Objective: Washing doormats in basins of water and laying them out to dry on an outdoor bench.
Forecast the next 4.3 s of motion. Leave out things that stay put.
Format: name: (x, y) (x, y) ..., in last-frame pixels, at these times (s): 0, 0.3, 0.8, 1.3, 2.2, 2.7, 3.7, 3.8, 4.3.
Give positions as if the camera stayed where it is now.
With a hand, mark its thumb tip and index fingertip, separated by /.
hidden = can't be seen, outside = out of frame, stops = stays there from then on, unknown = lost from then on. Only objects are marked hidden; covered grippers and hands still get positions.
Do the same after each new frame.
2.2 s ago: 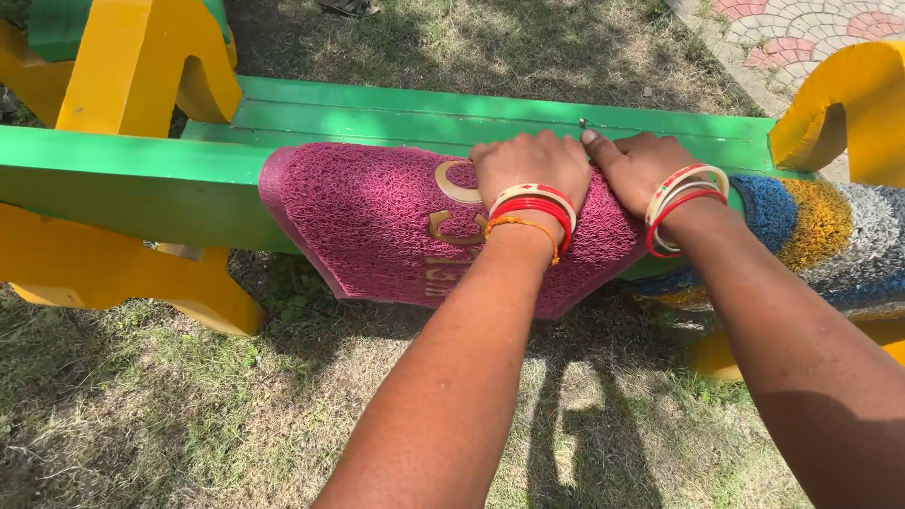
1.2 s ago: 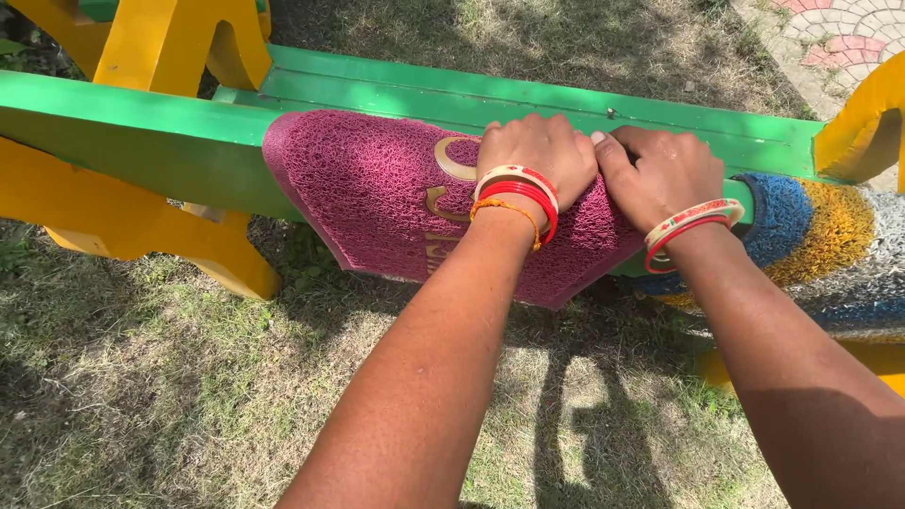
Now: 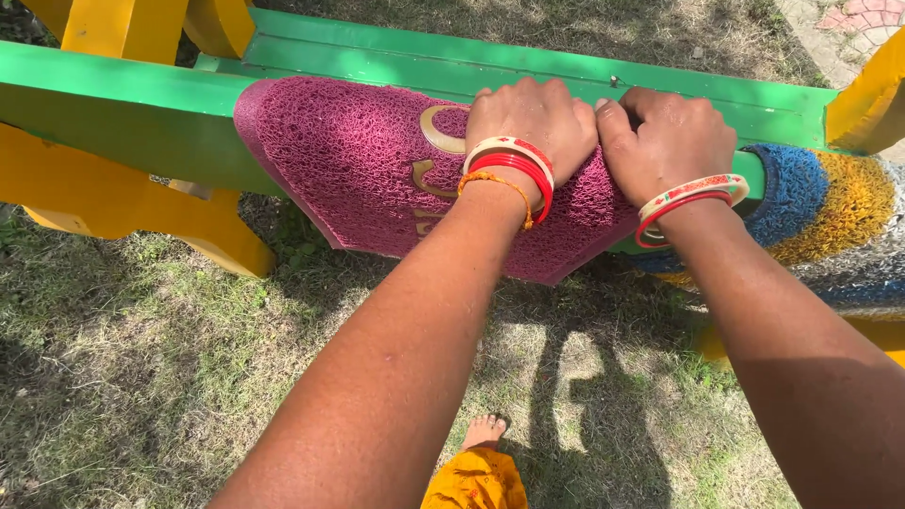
pink welcome doormat: (430, 175) (426, 182) (431, 177) (436, 181) (476, 183) (512, 184) (520, 183) (520, 184) (515, 188)
left hand: (580, 103)/(552, 123) (584, 101)/(554, 122) (581, 104)/(558, 128) (555, 91)/(531, 99) (414, 86)/(362, 89) (446, 82)/(404, 96) (302, 93)/(266, 134) (293, 98)/(302, 153) (317, 84)/(300, 135)
right hand: (606, 105)/(621, 116) (602, 110)/(614, 121) (605, 122)/(602, 122) (608, 119)/(620, 117) (609, 122)/(636, 132) (665, 125)/(677, 134) (678, 134)/(698, 159) (677, 132)/(690, 153) (664, 142)/(673, 152)

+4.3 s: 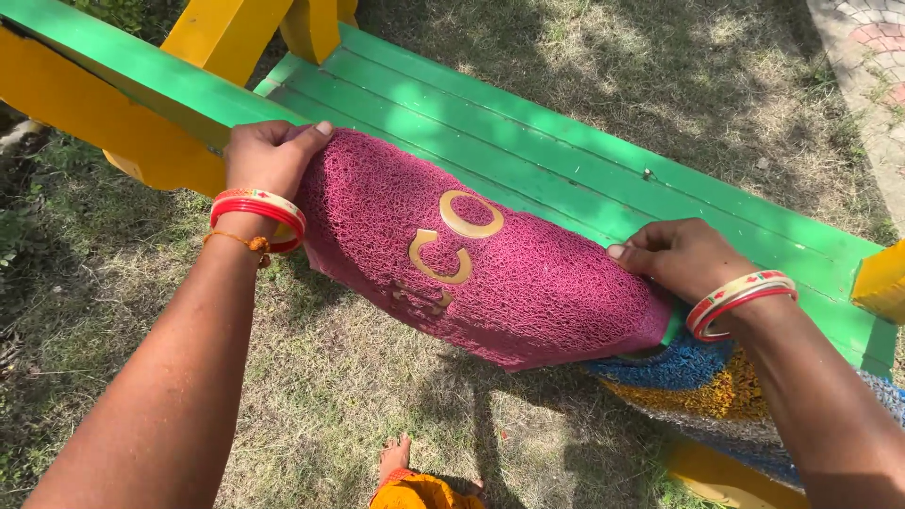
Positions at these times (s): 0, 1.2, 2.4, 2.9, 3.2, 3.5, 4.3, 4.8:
pink welcome doormat: (467, 254) (477, 250) (479, 246) (477, 247) (478, 245) (478, 245) (480, 244) (478, 227)
left hand: (324, 124)/(301, 159) (357, 115)/(345, 129) (384, 127)/(347, 109) (373, 127)/(348, 117) (373, 126)/(348, 115) (373, 124)/(347, 110) (371, 107)/(347, 95) (373, 71)/(339, 66)
right hand: (612, 254)/(627, 265) (604, 228)/(622, 259) (601, 226)/(609, 243) (602, 226)/(606, 240) (602, 225)/(608, 240) (602, 223)/(604, 240) (603, 223)/(612, 242) (595, 221)/(619, 236)

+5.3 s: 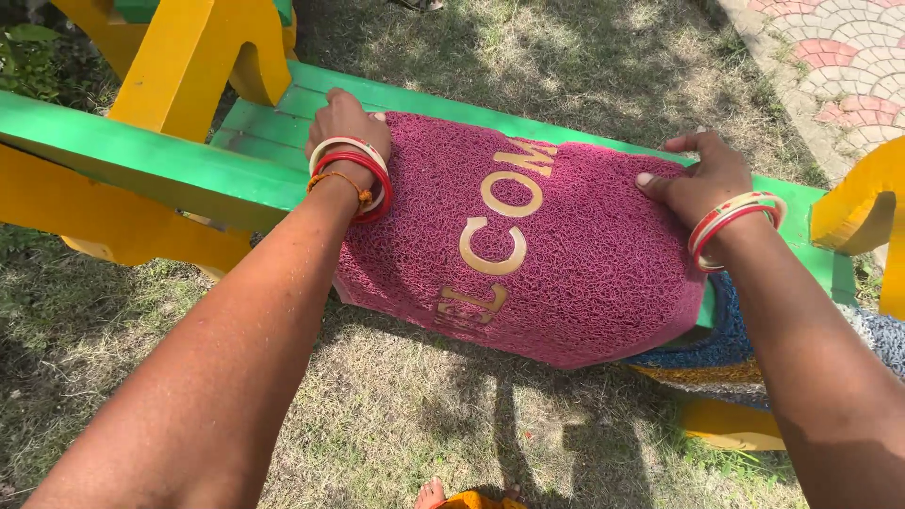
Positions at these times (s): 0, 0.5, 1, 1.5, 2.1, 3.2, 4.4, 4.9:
pink welcome doormat: (509, 243) (506, 268) (495, 284) (465, 267) stops
blue, yellow, grey and white striped doormat: (863, 346) (863, 346) (863, 346) (863, 346) outside outside outside outside
left hand: (376, 115)/(343, 109) (365, 161)/(352, 155) (520, 194)/(489, 196) (730, 266)/(678, 283) (767, 282)/(719, 288) (795, 278)/(771, 272) (753, 266)/(715, 222) (757, 266)/(720, 211)
right hand: (637, 191)/(673, 157) (663, 244)/(674, 202) (677, 251)/(690, 249) (784, 266)/(782, 284) (866, 293)/(851, 303) outside outside outside

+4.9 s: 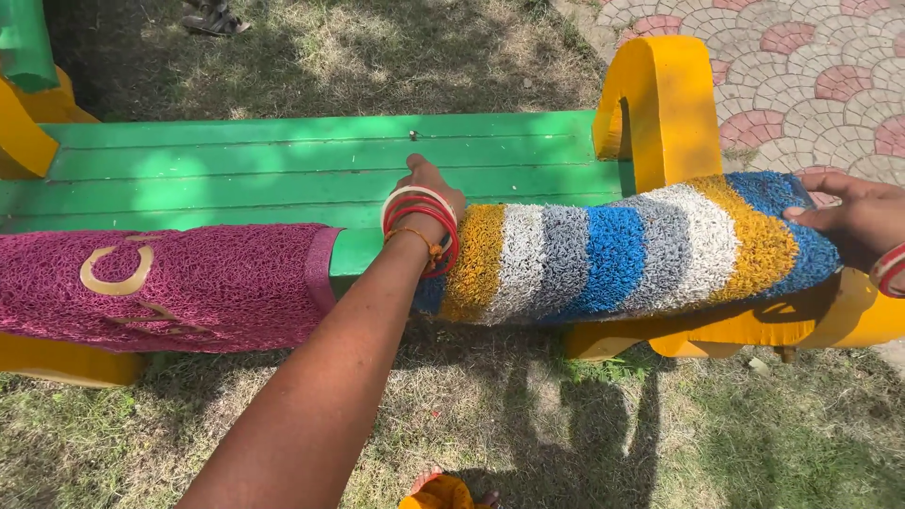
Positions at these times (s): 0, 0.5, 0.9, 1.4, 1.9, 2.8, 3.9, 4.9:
blue, yellow, grey and white striped doormat: (615, 259) (650, 261) (645, 266) (666, 252) (700, 270) (709, 280) (674, 259) (713, 278)
left hand: (442, 201)/(404, 160) (478, 200)/(460, 190) (478, 207)/(464, 204) (514, 167)/(507, 159) (628, 129)/(638, 101) (593, 183)/(551, 200) (632, 123)/(619, 108) (574, 183)/(539, 179)

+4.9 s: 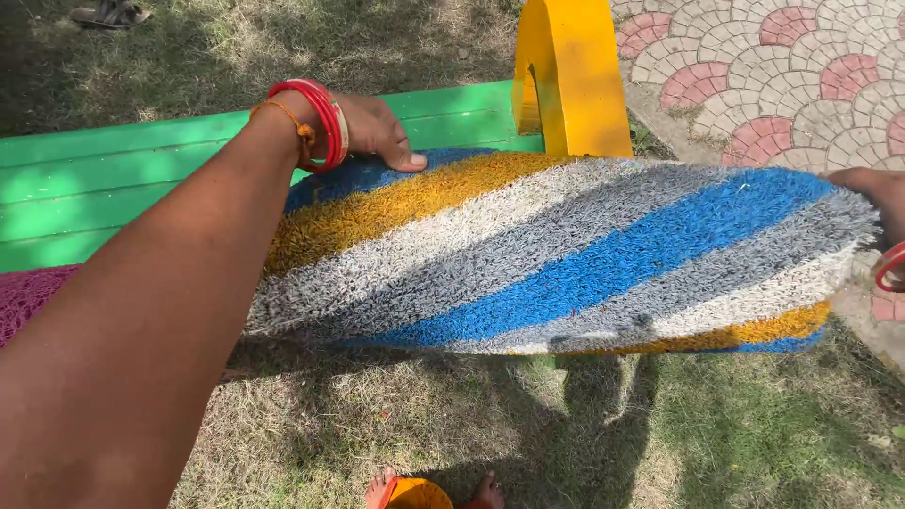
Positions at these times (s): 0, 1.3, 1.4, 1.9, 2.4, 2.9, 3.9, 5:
pink welcome doormat: (25, 297) (25, 297) (25, 297) (25, 297) (25, 297) (25, 297) (25, 297) outside
blue, yellow, grey and white striped doormat: (594, 266) (543, 249) (544, 252) (531, 254) (509, 253) (519, 259) (506, 271) (451, 268)
left hand: (421, 176)/(398, 171) (311, 216)/(274, 211) (312, 211)/(260, 211) (283, 208)/(216, 218) (254, 207)/(205, 217) (280, 197)/(242, 234) (238, 211)/(220, 213) (139, 238)/(174, 244)
right hand: (797, 184)/(792, 185) (797, 155)/(805, 168) (806, 149)/(814, 170) (791, 148)/(778, 169) (729, 144)/(752, 146) (500, 197)/(525, 203) (251, 246)/(293, 240) (34, 268)/(104, 277)

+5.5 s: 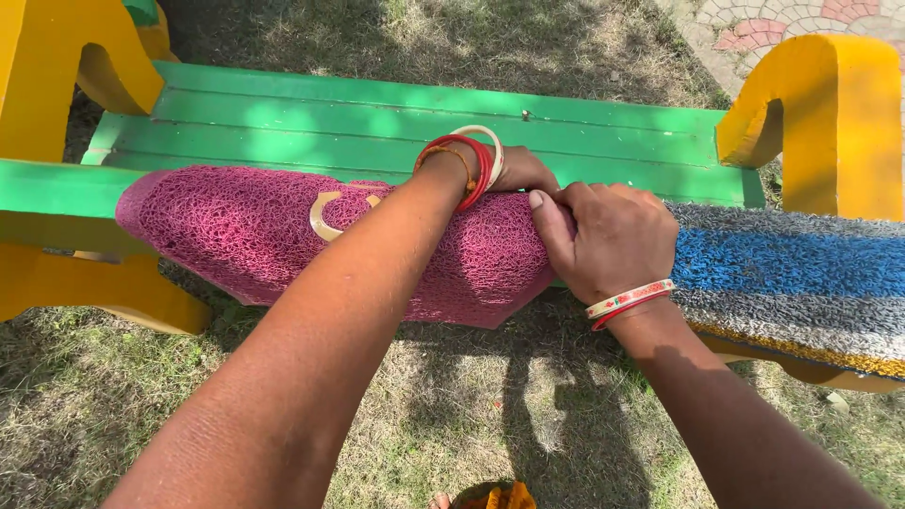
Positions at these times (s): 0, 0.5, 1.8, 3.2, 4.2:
pink welcome doormat: (353, 243) (354, 251) (421, 243) (440, 243) (451, 244)
left hand: (544, 206)/(550, 205) (557, 195)/(561, 204) (554, 184)/(560, 197) (374, 174)/(373, 171) (216, 168)/(229, 159)
right hand: (532, 199)/(565, 213) (540, 192)/(564, 209) (532, 256)/(542, 263) (527, 138)/(554, 162) (496, 146)/(534, 158)

